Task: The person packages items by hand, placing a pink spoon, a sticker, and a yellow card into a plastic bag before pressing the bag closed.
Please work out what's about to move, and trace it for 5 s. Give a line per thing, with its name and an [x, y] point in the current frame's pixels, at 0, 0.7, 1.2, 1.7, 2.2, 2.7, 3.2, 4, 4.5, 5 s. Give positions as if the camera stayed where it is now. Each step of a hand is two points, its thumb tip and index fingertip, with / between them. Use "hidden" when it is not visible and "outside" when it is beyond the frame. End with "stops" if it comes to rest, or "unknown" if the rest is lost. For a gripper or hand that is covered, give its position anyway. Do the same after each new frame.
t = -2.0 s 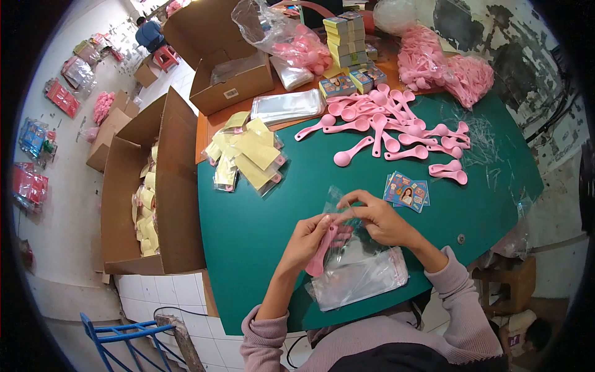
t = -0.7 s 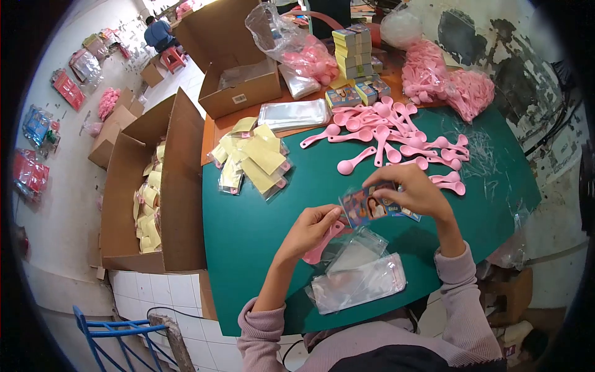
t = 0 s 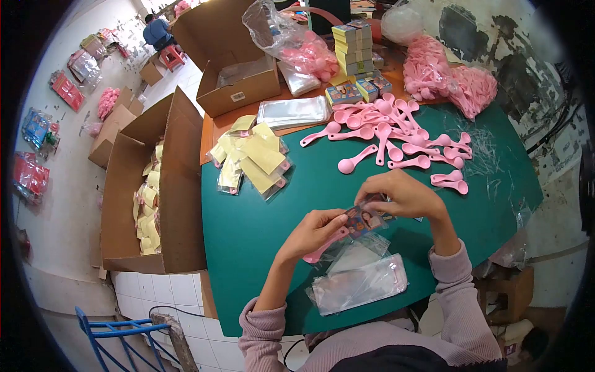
pink plastic spoon: [325, 246] [327, 247] [333, 225] [340, 213] [340, 214] [340, 215] [343, 216] [348, 215] [348, 216] [295, 156]
clear plastic bag: [340, 234] [337, 241] [338, 216] [331, 202] [331, 205] [332, 205] [333, 207] [332, 198] [331, 200] [276, 154]
picture card with yellow back: [363, 219] [350, 229] [328, 213] [328, 190] [327, 195] [329, 193] [329, 194] [330, 194] [329, 196] [272, 151]
left hand: [346, 216]/[352, 219] [345, 218]/[335, 190] [320, 229]/[323, 199] [320, 235]/[314, 217] [314, 233]/[311, 216] [321, 237]/[318, 211] [324, 236]/[337, 235] [330, 231]/[326, 225] [327, 231]/[322, 225] [282, 194]/[264, 173]
right hand: [370, 210]/[360, 202] [350, 224]/[343, 218] [352, 210]/[354, 207] [346, 241]/[342, 226] [328, 251]/[330, 241] [400, 234]/[402, 223] [361, 230]/[355, 206] [351, 218]/[356, 217] [351, 212]/[352, 206] [398, 167]/[397, 155]

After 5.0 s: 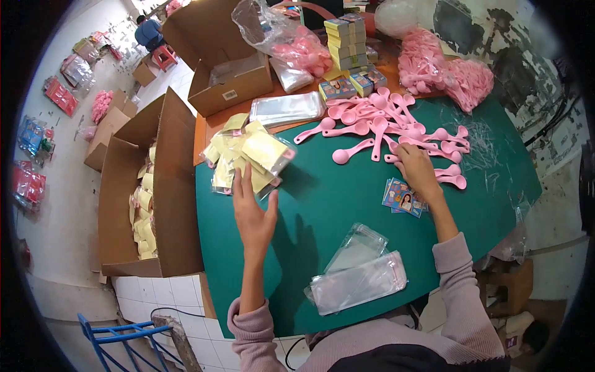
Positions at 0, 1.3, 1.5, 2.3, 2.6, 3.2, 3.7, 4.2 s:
picture card with yellow back: [265, 150] [276, 143] stops
pink plastic spoon: [400, 157] [355, 213] [345, 230] [323, 266] [324, 267] [327, 269] [330, 267] [330, 242]
clear plastic bag: [361, 246] [346, 236] [339, 235] [335, 246] [339, 247] [337, 261] [338, 259] [338, 233]
picture card with yellow back: [405, 198] [405, 198] [405, 198] [404, 197] [402, 193] [369, 244] [355, 247] [333, 228]
left hand: [276, 194]/[258, 173] [342, 231]/[340, 215] [338, 226]/[343, 216] [333, 228]/[349, 230] [338, 229]/[352, 232] [346, 238]/[351, 247] [348, 234]/[339, 205] [313, 245]/[317, 223]
right hand: [395, 163]/[393, 151] [363, 197]/[365, 184] [353, 208]/[359, 194] [410, 202]/[409, 185] [414, 188]/[412, 178] [366, 232]/[358, 223] [354, 244]/[346, 233] [356, 230]/[364, 223]

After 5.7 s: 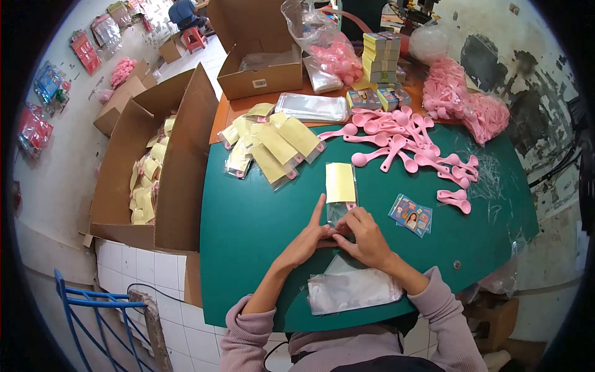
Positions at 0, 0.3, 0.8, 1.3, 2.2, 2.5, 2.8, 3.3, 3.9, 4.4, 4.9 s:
pink plastic spoon: [351, 206] [352, 208] [348, 216] [346, 201] [352, 217] [352, 219] [351, 219] [344, 217] [326, 184] stops
clear plastic bag: [341, 195] [342, 197] [339, 200] [336, 193] [339, 199] [339, 200] [337, 201] [331, 196] [306, 174] stops
picture card with yellow back: [340, 182] [341, 186] [340, 190] [333, 180] [337, 194] [338, 196] [336, 196] [330, 191] [304, 171] stops
pink plastic spoon: [369, 156] [369, 156] [369, 156] [369, 156] [369, 156] [369, 156] [369, 156] [369, 156] [357, 166] [376, 229] [367, 213]
clear plastic bag: hidden hidden hidden hidden hidden hidden [361, 251] [361, 251] [364, 249] [349, 237] [341, 241]
left hand: [330, 224]/[322, 199] [330, 226]/[328, 198] [324, 223]/[339, 212] [326, 216]/[341, 212] [336, 225]/[332, 221] [334, 222]/[328, 222] [332, 226]/[326, 219] [325, 219]/[324, 198] [358, 248]/[355, 229] [343, 236]/[337, 233] [343, 232]/[341, 217]
right hand: [338, 238]/[341, 227] [339, 243]/[344, 236] [350, 260]/[355, 251] [440, 171]/[453, 154] [357, 216]/[357, 216] [359, 212]/[361, 211] [358, 213]/[357, 207] [362, 200]/[355, 189] [376, 177]/[370, 168] [385, 213]/[384, 212] [378, 199]/[388, 184]

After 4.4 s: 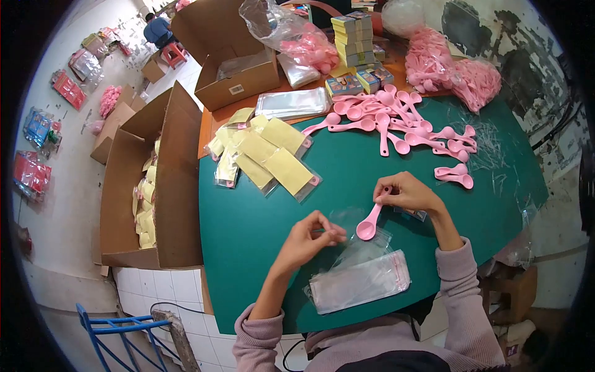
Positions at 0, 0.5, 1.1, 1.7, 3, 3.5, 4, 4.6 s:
pink plastic spoon: [371, 219] [356, 206] [309, 249] [309, 250] [312, 226] [332, 221] [336, 209] [354, 185]
clear plastic bag: [342, 232] [336, 238] [318, 231] [324, 229] [330, 213] [341, 214] [341, 203] [347, 178]
picture card with yellow back: [411, 199] [411, 199] [411, 199] [400, 187] [349, 194] [344, 206] [332, 200] [356, 161]
left hand: [337, 232]/[330, 230] [336, 228]/[334, 213] [322, 214]/[338, 222] [321, 212]/[338, 214] [329, 196]/[336, 195] [331, 211]/[326, 185] [326, 211]/[326, 184] [315, 211]/[311, 200]
right hand: [378, 202]/[378, 201] [366, 189]/[375, 172] [349, 235]/[332, 220] [403, 190]/[401, 177] [363, 191]/[365, 187] [353, 202]/[352, 198] [348, 202]/[360, 197] [340, 220]/[341, 206]

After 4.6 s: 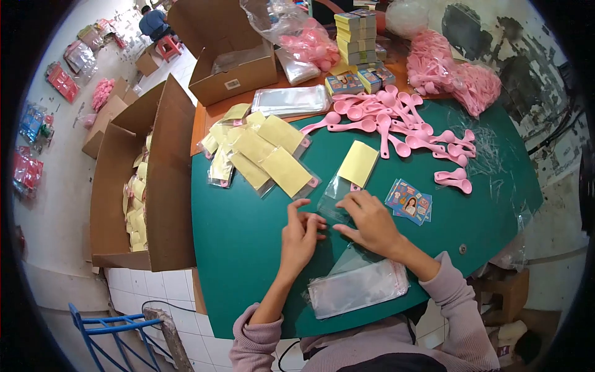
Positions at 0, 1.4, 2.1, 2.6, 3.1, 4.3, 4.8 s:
pink plastic spoon: [355, 188] [352, 215] [346, 205] [354, 209] [360, 213] [301, 172] [301, 172]
clear plastic bag: [349, 181] [348, 201] [338, 195] [344, 194] [345, 193] [283, 157] [283, 157]
picture card with yellow back: [358, 164] [350, 189] [337, 182] [341, 185] [344, 190] [281, 154] [281, 154]
clear plastic bag: hidden hidden hidden hidden [366, 247] [366, 247] [351, 249]
pink plastic spoon: [398, 145] [398, 145] [398, 145] [398, 145] [398, 145] hidden [384, 144]
left hand: [314, 215]/[310, 203] [330, 221]/[326, 203] [321, 215]/[327, 208] [332, 224]/[332, 213] [341, 226]/[335, 224] [345, 229]/[333, 210] [346, 231]/[347, 219]
right hand: [340, 224]/[342, 210] [407, 244]/[409, 232] [359, 217]/[362, 206] [361, 224]/[361, 214] [363, 213]/[366, 211] [380, 141]/[390, 131] [392, 145]/[387, 132]

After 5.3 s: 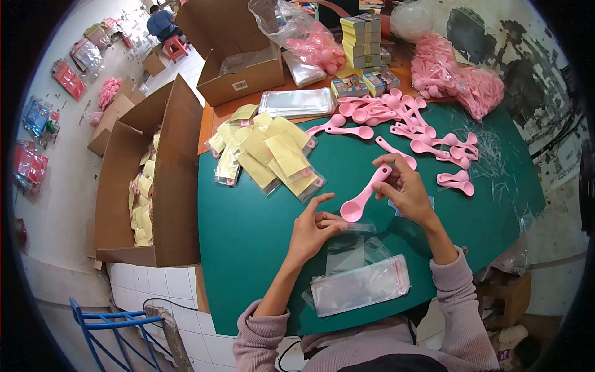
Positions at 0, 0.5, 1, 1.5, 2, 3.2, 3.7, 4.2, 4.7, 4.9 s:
pink plastic spoon: [365, 194] [362, 199] [352, 218] [324, 249] [336, 253] [333, 241] [326, 239] [323, 209] [348, 193] [357, 208]
clear plastic bag: [346, 249] [351, 241] [347, 232] [334, 229] [347, 234] [346, 230] [338, 226] [330, 197] [352, 184] [348, 188]
picture card with yellow back: [412, 200] [412, 200] [412, 200] [407, 199] [415, 197] [372, 217] [347, 214] [330, 192] [343, 178] [347, 176]
left hand: [342, 224]/[329, 194] [342, 219]/[339, 200] [341, 219]/[353, 224] [335, 209]/[350, 216] [350, 215]/[362, 220] [353, 208]/[355, 216] [347, 205]/[346, 187] [307, 213]/[308, 186] [320, 202]/[312, 177] [329, 214]/[331, 202]
right hand: [374, 187]/[377, 167] [369, 192]/[376, 167] [362, 201]/[367, 186] [405, 209]/[405, 186] [425, 188]/[425, 180] [369, 204]/[362, 197] [359, 208]/[357, 199] [360, 192]/[366, 187] [366, 181]/[372, 175] [360, 210]/[359, 196]

